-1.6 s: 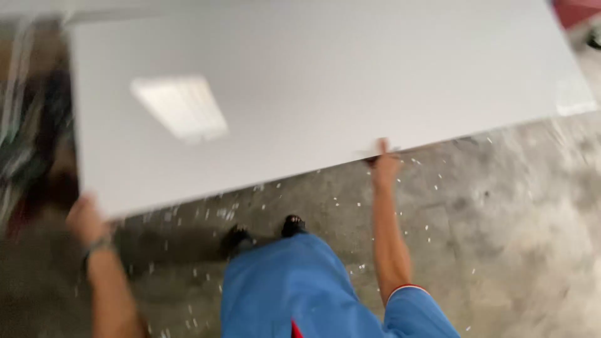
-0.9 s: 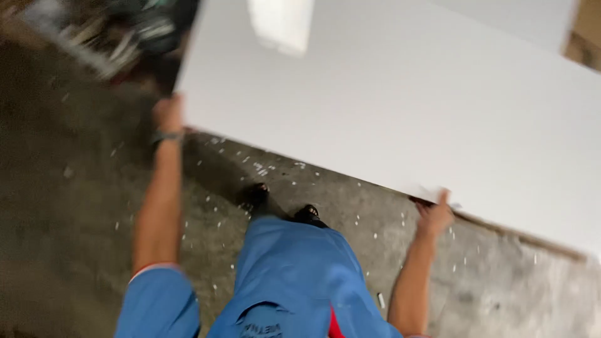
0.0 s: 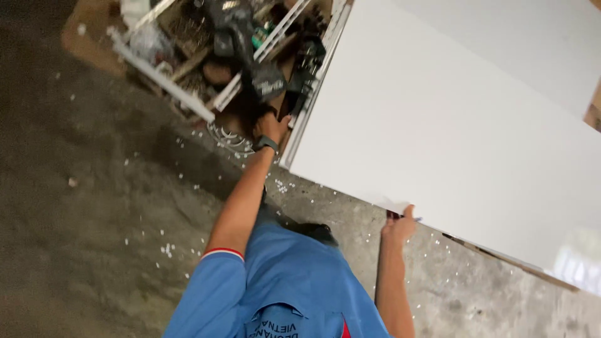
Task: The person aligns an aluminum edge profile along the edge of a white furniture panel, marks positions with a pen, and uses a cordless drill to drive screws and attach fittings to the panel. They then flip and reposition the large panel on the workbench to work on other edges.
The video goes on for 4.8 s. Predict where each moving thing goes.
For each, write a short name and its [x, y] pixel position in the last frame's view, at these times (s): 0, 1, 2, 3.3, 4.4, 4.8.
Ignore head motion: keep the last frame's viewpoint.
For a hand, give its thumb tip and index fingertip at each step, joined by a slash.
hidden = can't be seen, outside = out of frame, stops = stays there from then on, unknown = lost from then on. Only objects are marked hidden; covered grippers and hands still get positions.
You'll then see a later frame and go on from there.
large white panel: [451, 141] [445, 159] [442, 153] [442, 151] [419, 148] [431, 147]
blue pen: [413, 219] [387, 225] [394, 226] [381, 220] [373, 216] [370, 214]
square metal bracket: [300, 82] [300, 82] [300, 82] [280, 94] [260, 135] [270, 117]
left hand: [290, 117]/[277, 116] [280, 110]/[271, 93] [270, 112]/[264, 89] [279, 106]/[279, 96] [253, 139]/[250, 126] [269, 128]/[267, 123]
right hand: [414, 205]/[409, 201] [386, 212]/[378, 206] [394, 213]/[386, 205] [380, 208]/[370, 199] [362, 194]/[349, 192] [370, 203]/[361, 195]

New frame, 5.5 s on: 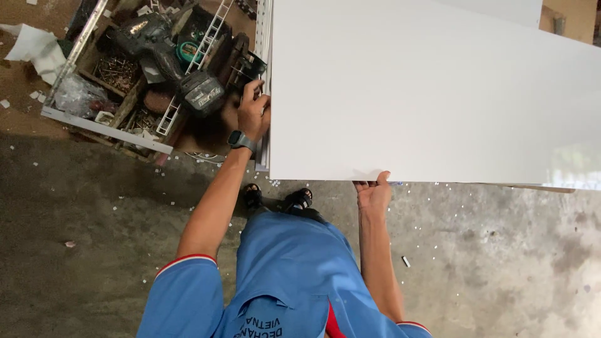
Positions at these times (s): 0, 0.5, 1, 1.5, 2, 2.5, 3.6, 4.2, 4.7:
large white panel: [432, 94] [430, 90] [430, 86] [415, 85] [416, 91] [419, 91] [427, 88] [423, 79] [405, 68]
blue pen: [391, 183] [391, 181] [392, 182] [392, 184] [391, 186] [391, 186] [388, 170] [392, 170] [394, 159]
square metal bracket: [257, 92] [262, 87] [261, 75] [216, 129] [231, 130] [222, 121] stops
claw hammer: [234, 60] [234, 60] [234, 60] [234, 60] [234, 60] [234, 60] [246, 30] [236, 77] [243, 67]
left hand: [274, 103]/[271, 100] [277, 91]/[264, 74] [285, 95]/[268, 66] [237, 145]/[213, 117] [247, 141]/[214, 127] [219, 131]/[205, 122] [244, 93]/[233, 87] [237, 124]/[245, 135] [257, 110]/[261, 121]
right hand: [389, 171]/[376, 164] [386, 168]/[374, 163] [387, 169]/[375, 162] [384, 171]/[373, 164] [385, 174]/[374, 166] [386, 172]/[374, 165] [384, 158]/[372, 150] [390, 157]/[375, 147] [389, 147]/[374, 137]

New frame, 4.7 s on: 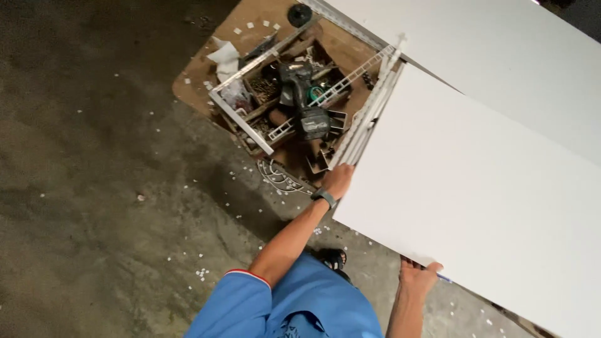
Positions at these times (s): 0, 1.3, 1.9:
large white panel: [488, 207] [494, 234] [492, 210]
blue pen: [442, 278] hidden [425, 308]
left hand: [350, 168]/[346, 177] [363, 173]/[355, 173] [317, 131]/[310, 120]
right hand: [443, 263]/[431, 247] [431, 280]/[426, 273] [431, 294]/[436, 293]

